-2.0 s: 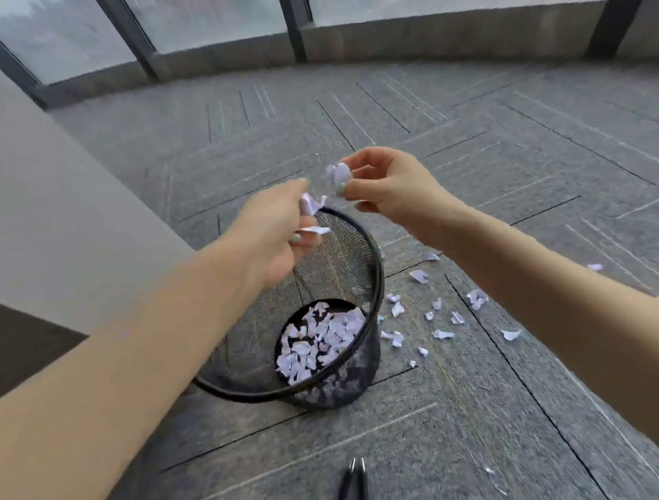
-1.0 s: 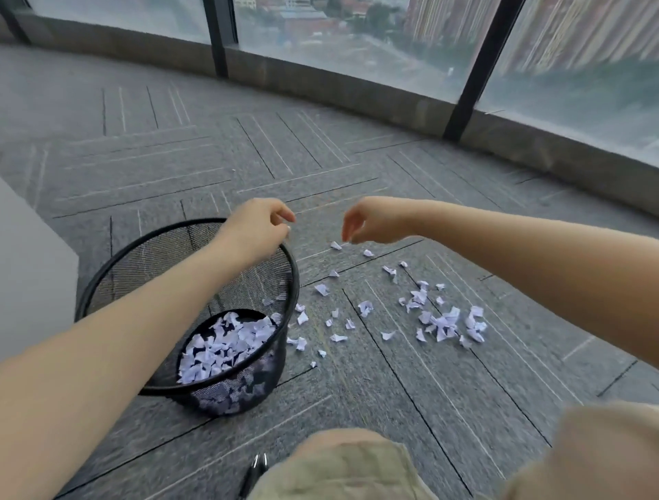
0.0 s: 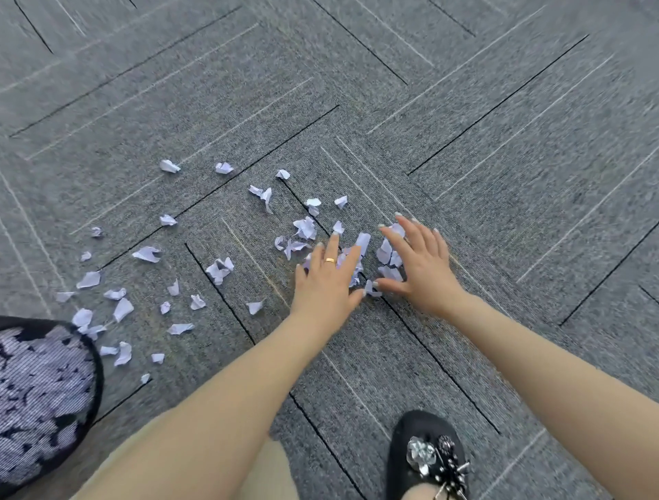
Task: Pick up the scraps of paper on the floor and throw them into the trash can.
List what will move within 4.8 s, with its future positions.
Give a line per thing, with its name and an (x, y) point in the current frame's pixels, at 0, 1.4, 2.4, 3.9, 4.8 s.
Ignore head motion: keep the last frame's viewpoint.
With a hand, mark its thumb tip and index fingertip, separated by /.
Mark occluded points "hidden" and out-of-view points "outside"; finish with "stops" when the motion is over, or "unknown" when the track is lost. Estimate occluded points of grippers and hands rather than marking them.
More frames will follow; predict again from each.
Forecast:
handful of white paper scraps: (348, 260) (281, 233) outside hidden hidden
handful of white paper scraps: (390, 256) (356, 250) (37, 252) hidden hidden
left hand: (361, 285)/(353, 238) (288, 212)/(285, 241) outside (145, 480)/(165, 460) (175, 461)/(184, 419)
right hand: (373, 277)/(382, 225) (365, 250)/(364, 249) (95, 229)/(125, 264) (214, 467)/(236, 439) outside/(236, 492)

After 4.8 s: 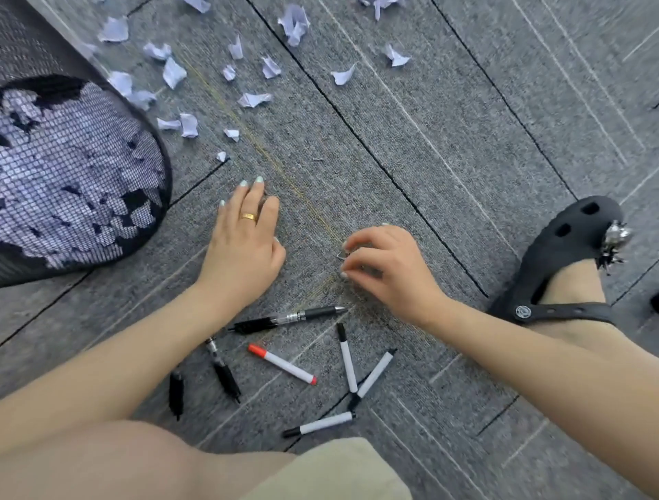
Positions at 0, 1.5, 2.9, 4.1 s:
left hand: (269, 241)/(270, 203) (240, 242)/(215, 188) (331, 48)/(323, 40) outside

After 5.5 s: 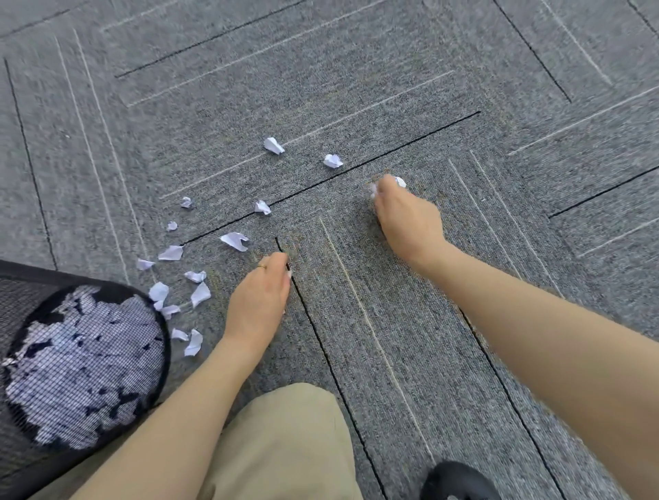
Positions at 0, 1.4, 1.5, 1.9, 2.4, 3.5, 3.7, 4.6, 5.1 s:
handful of white paper scraps: (381, 189) outside outside hidden hidden hidden hidden hidden hidden
handful of white paper scraps: (282, 273) outside hidden hidden hidden hidden hidden hidden hidden
handful of white paper scraps: (273, 145) (273, 145) (273, 145) (273, 145) (273, 145) (272, 149) (279, 157) (269, 229) (79, 194)
handful of white paper scraps: (171, 253) (171, 253) (171, 253) (171, 253) (171, 253) (197, 219) (162, 241) (198, 236) (15, 277)
left hand: (289, 269)/(281, 264) outside outside outside outside (191, 210)/(200, 207) (154, 229)/(171, 218) (189, 225)/(189, 234) outside
right hand: (375, 190)/(383, 199) outside outside outside (257, 186)/(260, 191) (266, 151)/(264, 128) (269, 152)/(271, 149) (274, 223)/(260, 238) (114, 195)/(67, 196)

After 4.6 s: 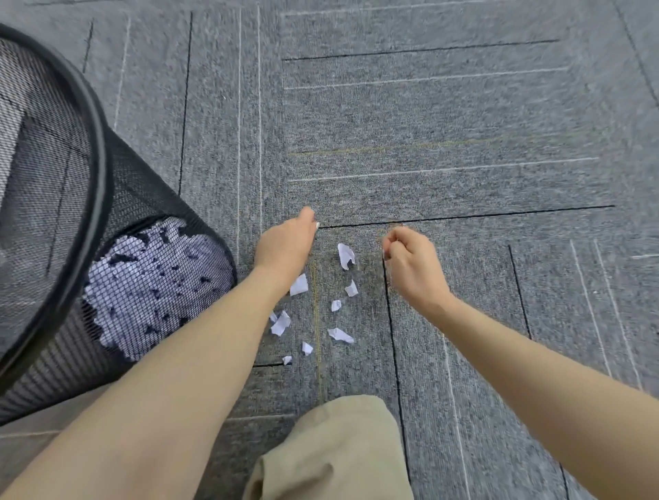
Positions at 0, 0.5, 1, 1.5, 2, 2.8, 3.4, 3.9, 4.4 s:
handful of white paper scraps: (391, 247) (339, 185) outside hidden hidden hidden hidden hidden hidden
handful of white paper scraps: (309, 227) (284, 256) outside hidden hidden hidden hidden hidden hidden
handful of white paper scraps: (293, 299) (293, 299) (293, 299) (293, 299) (293, 299) (278, 287) (274, 321) (276, 338) (291, 373)
handful of white paper scraps: (346, 256) (346, 256) (346, 256) (346, 256) (346, 256) (346, 256) (334, 259) (337, 273) (349, 293)
left hand: (311, 216)/(304, 222) (304, 120)/(297, 190) outside outside (301, 310)/(294, 268) (273, 279)/(275, 290) (268, 325)/(269, 297) (265, 336)/(274, 332) (284, 368)/(286, 375)
right hand: (396, 244)/(384, 254) (350, 192)/(343, 187) outside (202, 99)/(187, 92) (330, 236)/(317, 204) (327, 218)/(325, 220) (351, 263)/(349, 262) (339, 270)/(334, 266) (344, 295)/(341, 294)

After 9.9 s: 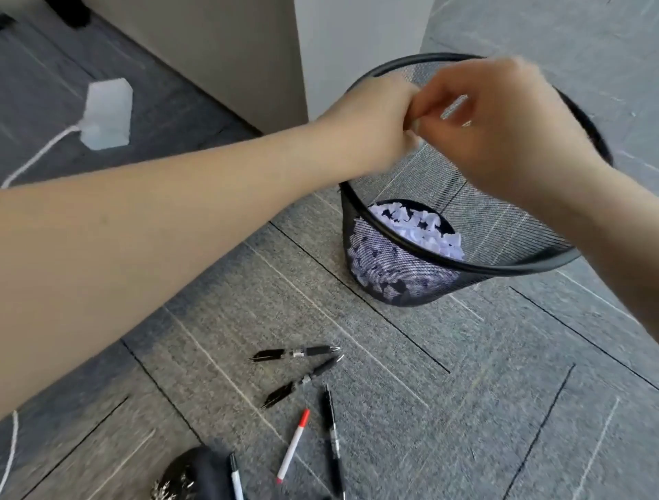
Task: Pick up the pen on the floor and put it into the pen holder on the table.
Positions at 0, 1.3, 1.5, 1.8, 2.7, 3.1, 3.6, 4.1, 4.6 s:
black click pen: (295, 353) (266, 331) (238, 386) (233, 402) (244, 355) (283, 356) (219, 131) hidden hidden
black click pen: (304, 380) (259, 333) (228, 389) (224, 403) hidden hidden hidden hidden hidden
black click pen: (334, 441) (337, 397) (334, 413) (320, 415) (327, 468) (306, 427) (242, 303) hidden hidden
white marker with red cap: (292, 445) (292, 445) (288, 458) (283, 477) outside (268, 458) (260, 217) hidden hidden
white marker with black cap: outside outside outside outside outside (290, 457) (267, 256) hidden hidden
white marker with black cap: (236, 478) (236, 478) (236, 478) (236, 478) (265, 401) (277, 370) (183, 119) hidden hidden
left hand: (411, 124)/(404, 131) (311, 369)/(321, 357) (245, 480)/(262, 441) (241, 473)/(268, 451) (264, 377)/(264, 373) (274, 360)/(275, 353) (234, 144)/(224, 146) unknown
right hand: (419, 115)/(401, 121) (334, 399)/(337, 387) (316, 433)/(302, 412) (294, 453)/(296, 431) outside (272, 468)/(276, 463) (234, 251)/(220, 256) unknown

